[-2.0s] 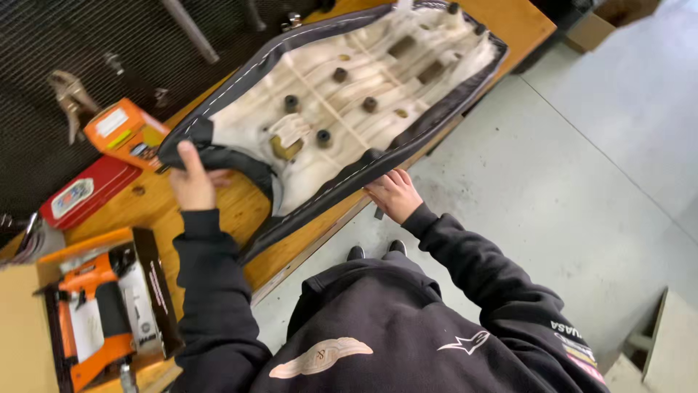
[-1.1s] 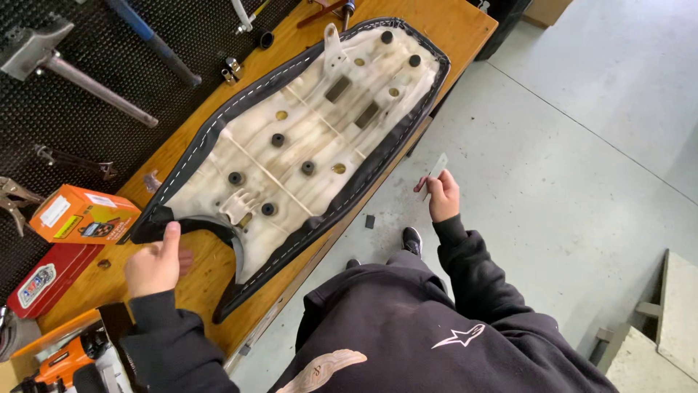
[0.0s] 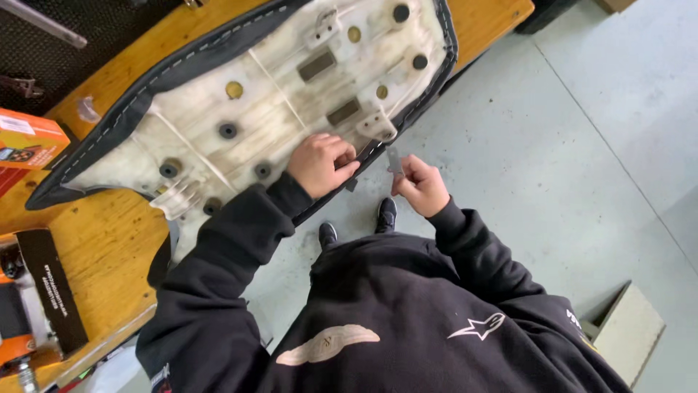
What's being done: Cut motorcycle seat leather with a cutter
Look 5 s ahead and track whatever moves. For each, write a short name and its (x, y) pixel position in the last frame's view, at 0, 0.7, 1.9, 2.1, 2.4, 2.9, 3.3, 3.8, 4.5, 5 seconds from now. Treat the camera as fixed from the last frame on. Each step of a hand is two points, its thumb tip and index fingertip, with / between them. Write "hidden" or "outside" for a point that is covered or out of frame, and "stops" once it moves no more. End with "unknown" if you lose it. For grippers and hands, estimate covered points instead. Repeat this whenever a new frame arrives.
flat metal cutter blade: (396, 166) (383, 174) (376, 158) stops
right hand: (395, 177)/(394, 181) (391, 179)/(387, 172) (381, 168)/(383, 163) (382, 170)/(384, 164) (380, 170)/(381, 166) (378, 170)/(379, 166) (377, 171)/(380, 169) (377, 166)/(380, 169) stops

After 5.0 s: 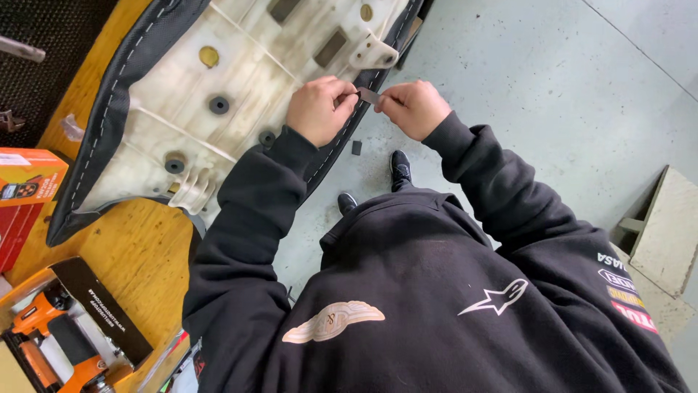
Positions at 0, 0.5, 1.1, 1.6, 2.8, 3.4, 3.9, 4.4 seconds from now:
motorcycle seat with white base and black leather cover: (253, 79) (256, 81) (260, 86) (260, 84) (262, 86) (263, 85) (263, 86) (268, 89)
flat metal cutter blade: (372, 97) (372, 101) (375, 106) (372, 109) (368, 119) (368, 120) (368, 122) (374, 125)
right hand: (380, 100)/(380, 110) (384, 106)/(381, 118) (384, 111)/(373, 101) (373, 112)/(368, 105) (367, 119)/(363, 115) (368, 121)/(362, 113) (366, 122)/(364, 114) (380, 134)/(373, 121)

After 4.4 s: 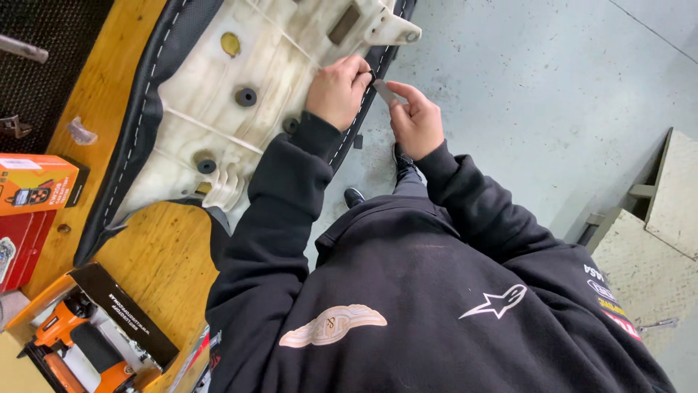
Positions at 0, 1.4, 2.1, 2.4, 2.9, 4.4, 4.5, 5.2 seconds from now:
motorcycle seat with white base and black leather cover: (277, 66) (263, 59) (264, 61) (265, 63) (263, 60) (260, 56) stops
left hand: (368, 75)/(364, 77) (356, 78)/(355, 79) (359, 78)/(358, 76) (359, 79)/(357, 79) (361, 78)/(359, 78) (357, 81)/(360, 80) stops
right hand: (393, 101)/(385, 89) (393, 99)/(381, 85) (378, 94)/(373, 87) (376, 96)/(371, 90) (377, 92)/(371, 84) (393, 102)/(381, 85) (392, 99)/(377, 82) (386, 95)/(370, 83)

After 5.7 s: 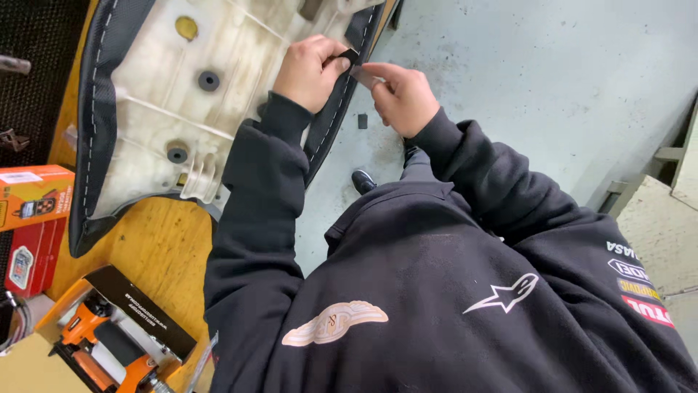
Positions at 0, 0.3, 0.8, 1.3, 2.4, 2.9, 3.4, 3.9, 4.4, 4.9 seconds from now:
motorcycle seat with white base and black leather cover: (238, 48) (240, 49) (248, 52) (248, 50) (249, 52) (249, 52) (248, 51) (250, 53) (228, 36) (222, 34)
flat metal cutter blade: (366, 79) (365, 87) (360, 92) (361, 94) (356, 98) (356, 103) (356, 104) (357, 102) (353, 89) (356, 101)
left hand: (345, 62)/(348, 61) (345, 63)/(349, 61) (350, 64)/(353, 64) (350, 65)/(353, 62) (350, 62)/(351, 60) (351, 62)/(352, 60) (351, 61)/(352, 59) (353, 66)/(352, 65) (332, 93)/(321, 87) (324, 99)/(317, 89)
right hand: (382, 86)/(360, 72) (359, 85)/(358, 84) (365, 94)/(357, 86) (365, 98)/(356, 91) (366, 106)/(354, 95) (364, 109)/(353, 98) (366, 112)/(355, 100) (362, 107)/(355, 97) (364, 100)/(352, 75) (367, 112)/(360, 116)

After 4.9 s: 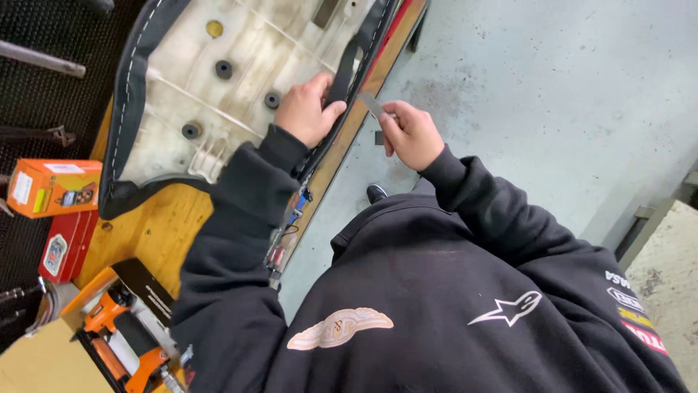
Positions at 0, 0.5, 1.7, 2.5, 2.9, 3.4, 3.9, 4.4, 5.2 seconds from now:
motorcycle seat with white base and black leather cover: (254, 44) (262, 55) (269, 58) (270, 59) (272, 62) (269, 63) (267, 64) (270, 65) (273, 64)
flat metal cutter blade: (373, 106) (373, 110) (368, 114) (370, 119) (374, 121) (371, 117) (367, 120) (365, 126) (365, 127)
left hand: (342, 105)/(337, 96) (348, 98)/(350, 97) (351, 102)/(354, 98) (351, 104)/(355, 104) (353, 118)/(359, 121) (346, 107)/(351, 105) (345, 105)/(350, 103) (347, 109)/(353, 107) (355, 116)/(353, 106)
right hand: (383, 116)/(376, 121) (381, 121)/(373, 106) (367, 115)/(363, 102) (367, 121)/(362, 109) (385, 135)/(377, 118) (381, 127)/(372, 108) (376, 130)/(362, 114) (365, 127)/(354, 120) (371, 136)/(363, 116)

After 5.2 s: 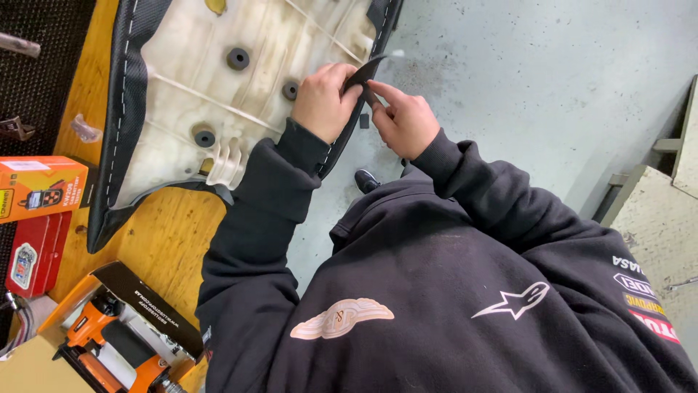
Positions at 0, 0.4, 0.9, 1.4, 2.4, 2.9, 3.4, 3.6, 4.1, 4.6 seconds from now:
motorcycle seat with white base and black leather cover: (266, 31) (266, 30) (262, 30) (263, 30) (261, 31) (263, 31) (262, 31) (262, 32) (248, 17) outside
flat metal cutter blade: (371, 98) (371, 99) (368, 101) (367, 107) (356, 118) (356, 124) (352, 128) (351, 131) (449, 101) hidden
left hand: (358, 88)/(355, 76) (352, 89)/(359, 85) (354, 86)/(359, 82) (352, 87)/(358, 81) (351, 85)/(357, 80) (352, 84)/(357, 80) (353, 85)/(356, 79) (353, 83)/(356, 79) (341, 64)/(342, 63) (355, 50)/(340, 37)
right hand: (379, 108)/(367, 87) (376, 105)/(365, 87) (375, 106)/(360, 101) (364, 104)/(360, 101) (366, 126)/(353, 113) (360, 131)/(352, 117) (360, 139)/(348, 125) (360, 142)/(349, 127) (454, 110)/(449, 106) (520, 169)/(516, 187)

